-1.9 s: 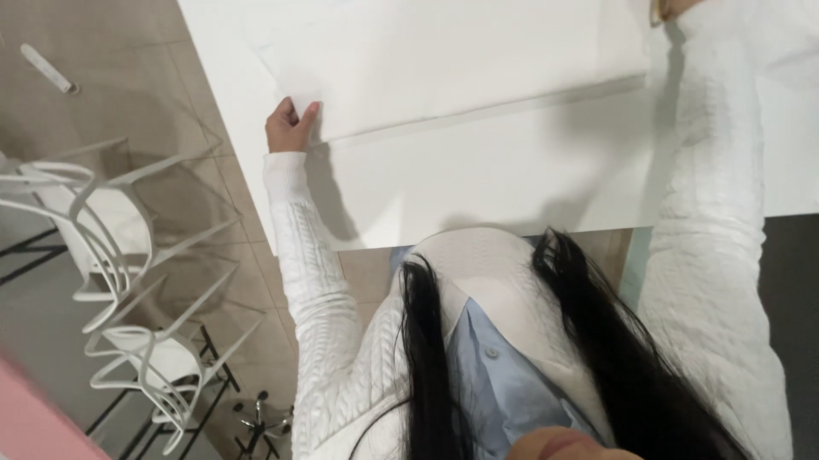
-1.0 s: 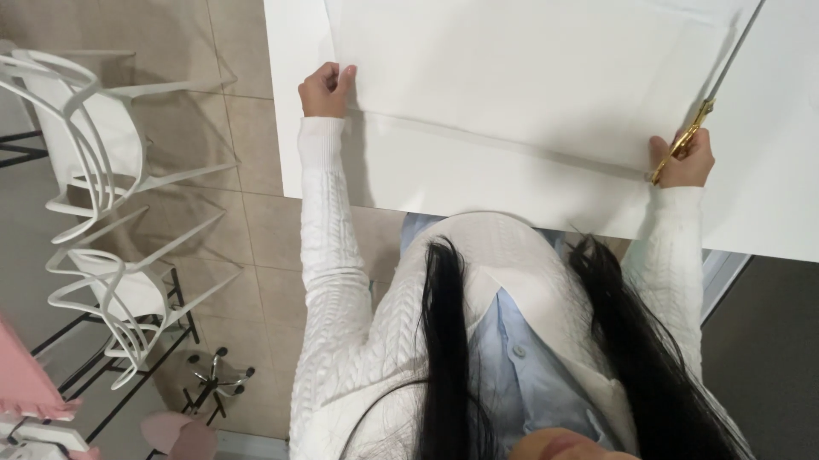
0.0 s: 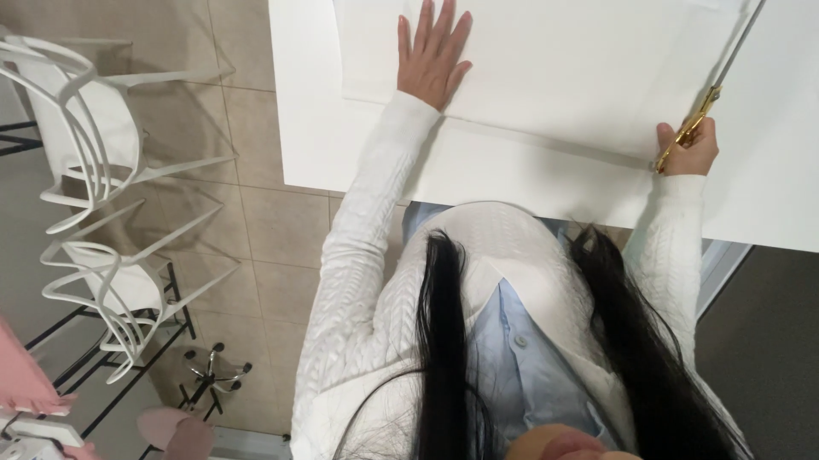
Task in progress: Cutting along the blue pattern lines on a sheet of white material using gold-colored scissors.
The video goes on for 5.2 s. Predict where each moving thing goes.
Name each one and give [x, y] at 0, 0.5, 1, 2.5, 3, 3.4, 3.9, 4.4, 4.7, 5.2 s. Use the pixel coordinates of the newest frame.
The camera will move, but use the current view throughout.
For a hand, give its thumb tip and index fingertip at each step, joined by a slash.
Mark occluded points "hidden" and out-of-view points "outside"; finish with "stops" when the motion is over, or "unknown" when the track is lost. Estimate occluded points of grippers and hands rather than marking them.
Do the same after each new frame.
gold-handled scissors: [712, 95] [755, 79] [716, 92] hidden hidden hidden [618, 102] [626, 122] [521, 178] [470, 189]
white sheet with blue pattern lines: [531, 66] [533, 68] [539, 73] [489, 88] [469, 99] [523, 112] [512, 102] [515, 100] [510, 86] [468, 107]
left hand: [465, 57]/[460, 11] [469, 62]/[456, 12] [440, 82]/[426, 39] [453, 131]/[433, 94] [499, 149]/[524, 123] [533, 183]/[559, 163] [407, 70]/[418, 41] [441, 114]/[422, 66] [449, 111]/[427, 63] [454, 114]/[455, 124]
right hand: [661, 128]/[682, 129] [722, 75]/[745, 71] [700, 80]/[712, 69] unknown

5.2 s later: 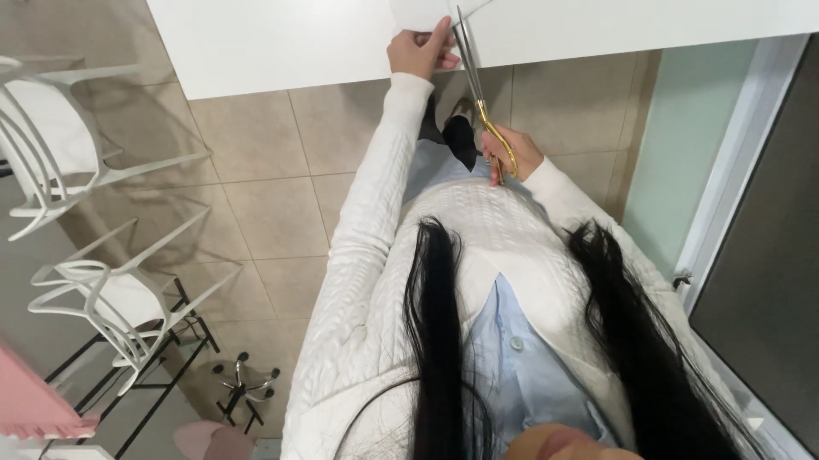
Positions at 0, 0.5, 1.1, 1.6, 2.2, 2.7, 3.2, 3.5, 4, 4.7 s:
gold-handled scissors: [480, 105] [463, 63] [457, 71] [457, 72] [454, 53] [455, 42] [457, 28] [459, 22] [458, 8] outside
white sheet with blue pattern lines: [461, 10] outside [456, 2] [454, 6] [467, 0] [473, 6] [481, 5] [491, 3] outside [536, 2]
left hand: [447, 21]/[448, 38] [447, 26]/[449, 46] [438, 24]/[441, 45] [439, 25]/[442, 49] [441, 33]/[445, 51] [446, 41]/[448, 61] [447, 54]/[449, 69] [450, 56]/[452, 69] [453, 59]/[454, 72] [460, 71]/[460, 85]
right hand: [486, 132]/[488, 152] [456, 93]/[471, 112] [449, 98]/[460, 115] [449, 98]/[464, 121] [447, 78]/[457, 102] [446, 58]/[447, 83] [446, 44]/[452, 86] [450, 37]/[457, 75] [450, 22]/[467, 63] [448, 1]/[465, 48]

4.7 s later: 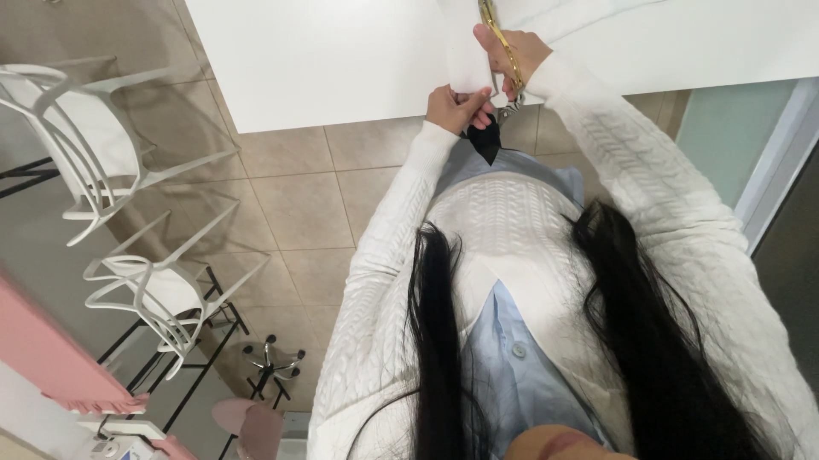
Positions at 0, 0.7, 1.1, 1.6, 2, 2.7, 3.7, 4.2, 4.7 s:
gold-handled scissors: [489, 17] [504, 5] outside outside outside outside outside outside outside
white sheet with blue pattern lines: [569, 18] [614, 20] [643, 14] outside outside outside outside outside outside
white offcut strip with curved end: [467, 54] [485, 52] [502, 56] [531, 47] [586, 20] [591, 7] outside outside outside
left hand: [488, 90]/[487, 102] [508, 106]/[504, 122] [521, 123]/[515, 135] [541, 133]/[534, 141] [579, 121]/[572, 129] [578, 122]/[567, 132] [578, 123]/[573, 127] [580, 115]/[576, 121] [427, 72]/[392, 66]
right hand: [478, 28]/[494, 69] [494, 26]/[511, 68] [512, 14]/[528, 56] outside/[570, 42] outside outside outside outside outside

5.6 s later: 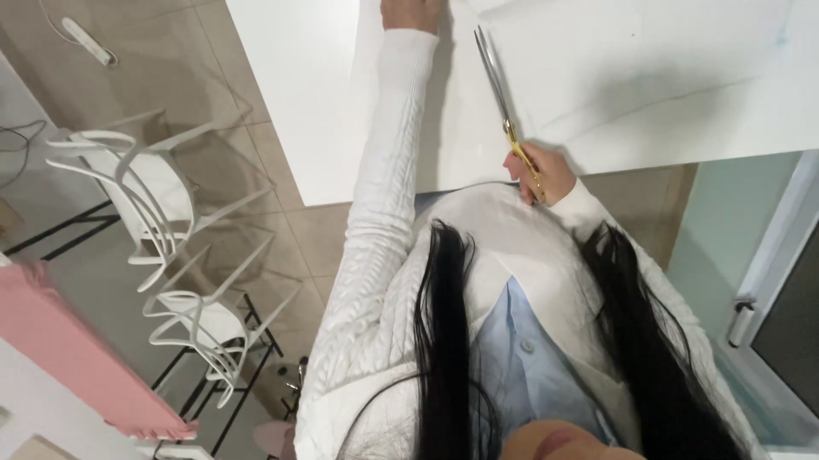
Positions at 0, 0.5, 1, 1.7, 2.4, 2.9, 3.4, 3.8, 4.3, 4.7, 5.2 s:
gold-handled scissors: [509, 130] [468, 93] [461, 90] [461, 88] [461, 85] [459, 69] [459, 48] [459, 36] [464, 33] [463, 22] [466, 5]
white sheet with blue pattern lines: [601, 70] [603, 82] [602, 87] [599, 87] [598, 88] [596, 88] [601, 85] [605, 81] [612, 79] [614, 71] [625, 60]
left hand: outside [446, 20]/[438, 40] [442, 33]/[434, 51] [442, 36]/[439, 50] [442, 34]/[439, 50] [445, 40]/[439, 54] [449, 39]/[433, 61] [446, 43]/[433, 60] [447, 44]/[431, 63] stops
right hand: [507, 161]/[512, 170] [460, 121]/[469, 132] [449, 115]/[468, 135] [448, 113]/[469, 135] [447, 108]/[469, 133] [448, 87]/[459, 114] [446, 63]/[451, 85] [446, 39]/[450, 79] [445, 13]/[457, 66] [442, 1]/[460, 54] outside/[458, 26]

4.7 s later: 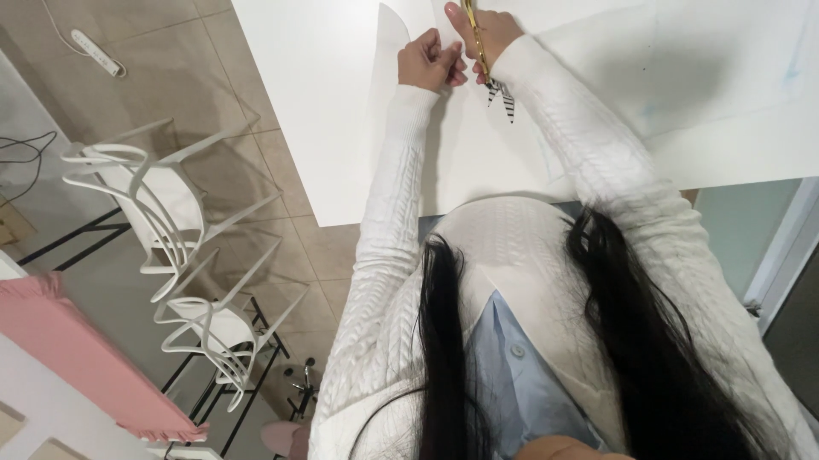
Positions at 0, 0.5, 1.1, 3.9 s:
gold-handled scissors: [472, 19] [475, 2] outside outside
white sheet with blue pattern lines: [633, 66] [645, 54] [656, 43] [599, 39]
white offcut strip: [438, 22] [445, 20] [447, 8] [434, 33]
left hand: [458, 40]/[441, 60] [460, 45]/[443, 66] [462, 44]/[448, 63] [428, 124]/[423, 116]
right hand: outside/[470, 52] outside/[467, 24] outside outside

